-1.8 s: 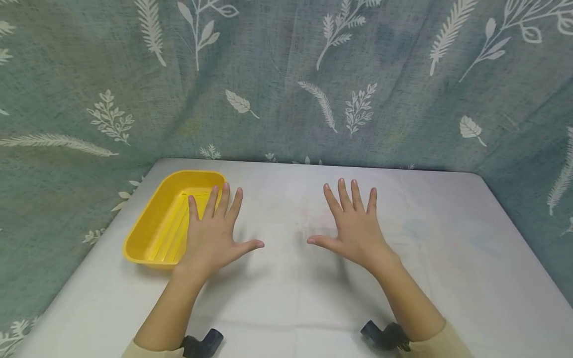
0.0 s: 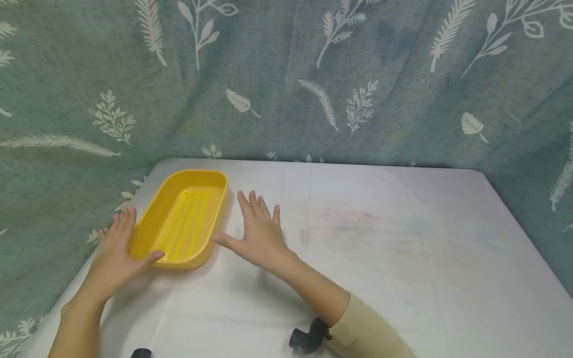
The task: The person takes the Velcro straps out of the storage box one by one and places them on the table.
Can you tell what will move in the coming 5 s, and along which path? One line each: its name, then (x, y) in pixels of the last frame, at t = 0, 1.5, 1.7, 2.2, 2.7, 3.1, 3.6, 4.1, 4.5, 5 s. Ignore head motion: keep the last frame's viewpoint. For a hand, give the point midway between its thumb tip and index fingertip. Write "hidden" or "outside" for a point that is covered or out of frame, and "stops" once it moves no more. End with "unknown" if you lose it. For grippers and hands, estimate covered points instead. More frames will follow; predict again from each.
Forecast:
yellow plastic storage box: (180, 220) (183, 219) (184, 219) (189, 219) (200, 219) (209, 219) (219, 218) (229, 217) (238, 217) (247, 216)
left hand: (140, 229) (135, 234) (137, 234) (144, 236) (155, 235) (165, 235) (175, 234) (186, 234) (195, 233) (206, 232)
right hand: (216, 212) (195, 229) (196, 228) (203, 229) (216, 228) (225, 227) (236, 226) (247, 226) (256, 226) (266, 227)

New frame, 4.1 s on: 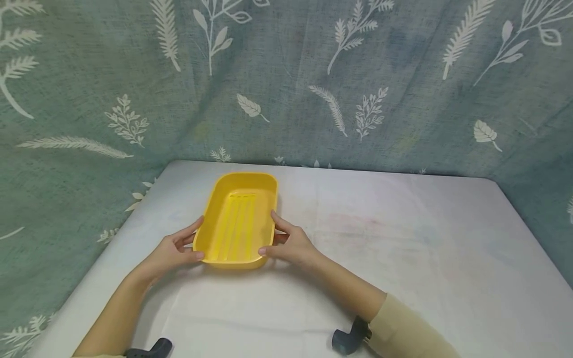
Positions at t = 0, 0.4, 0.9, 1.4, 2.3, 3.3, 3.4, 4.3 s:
yellow plastic storage box: (237, 220) (246, 220) (255, 220) (268, 220) (290, 222) (315, 228) (317, 229) (333, 240)
left hand: (195, 236) (203, 235) (214, 235) (227, 234) (249, 236) (273, 241) (275, 242) (289, 254)
right hand: (255, 229) (264, 230) (273, 231) (286, 231) (309, 234) (334, 242) (336, 243) (355, 256)

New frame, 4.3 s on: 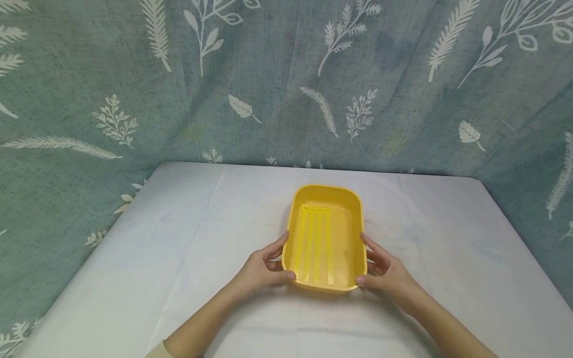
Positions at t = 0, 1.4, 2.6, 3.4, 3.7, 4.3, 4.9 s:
left hand: (282, 253) (284, 247) (285, 242) stops
right hand: (346, 254) (359, 257) (348, 225) (322, 198) (314, 190) (303, 190) (298, 211)

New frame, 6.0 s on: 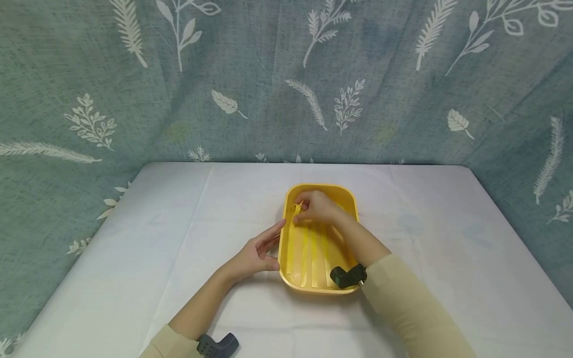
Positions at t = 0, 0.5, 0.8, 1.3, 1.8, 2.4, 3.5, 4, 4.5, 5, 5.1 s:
yellow Velcro strap: (291, 239) (290, 227) (292, 220) (301, 210) (308, 199) (329, 189) (377, 220) (376, 239) (371, 246) stops
right hand: (284, 212) (281, 199) (281, 192) (291, 176) (304, 169) (324, 159) (368, 190) (366, 210) (361, 218) stops

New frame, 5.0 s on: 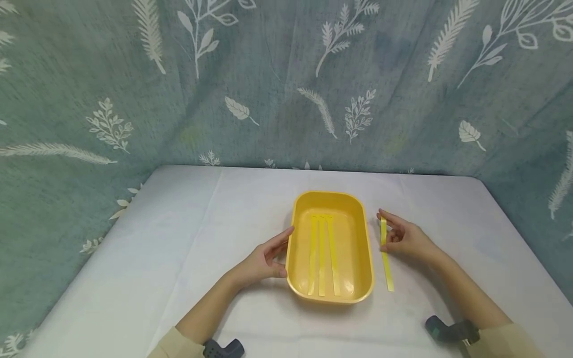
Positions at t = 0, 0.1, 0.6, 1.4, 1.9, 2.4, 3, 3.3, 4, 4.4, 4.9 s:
right hand: (367, 228) (367, 229) (368, 236) (363, 222) (352, 209) (332, 195) (300, 197) (300, 202) (302, 218) stops

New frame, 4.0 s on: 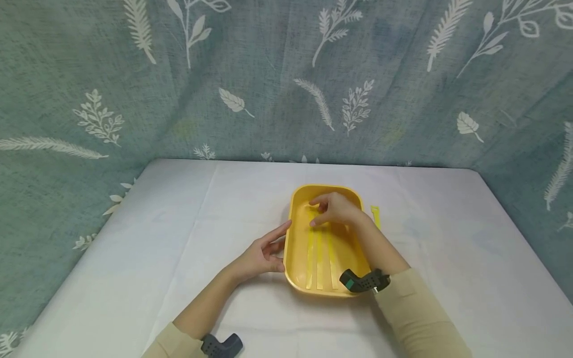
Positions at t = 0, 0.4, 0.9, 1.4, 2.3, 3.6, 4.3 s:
yellow Velcro strap: (310, 248) (311, 248) (311, 247) (301, 237) (312, 232) (324, 220) (353, 220)
right hand: (299, 213) (299, 217) (298, 217) (293, 207) (294, 199) (307, 184) (338, 186)

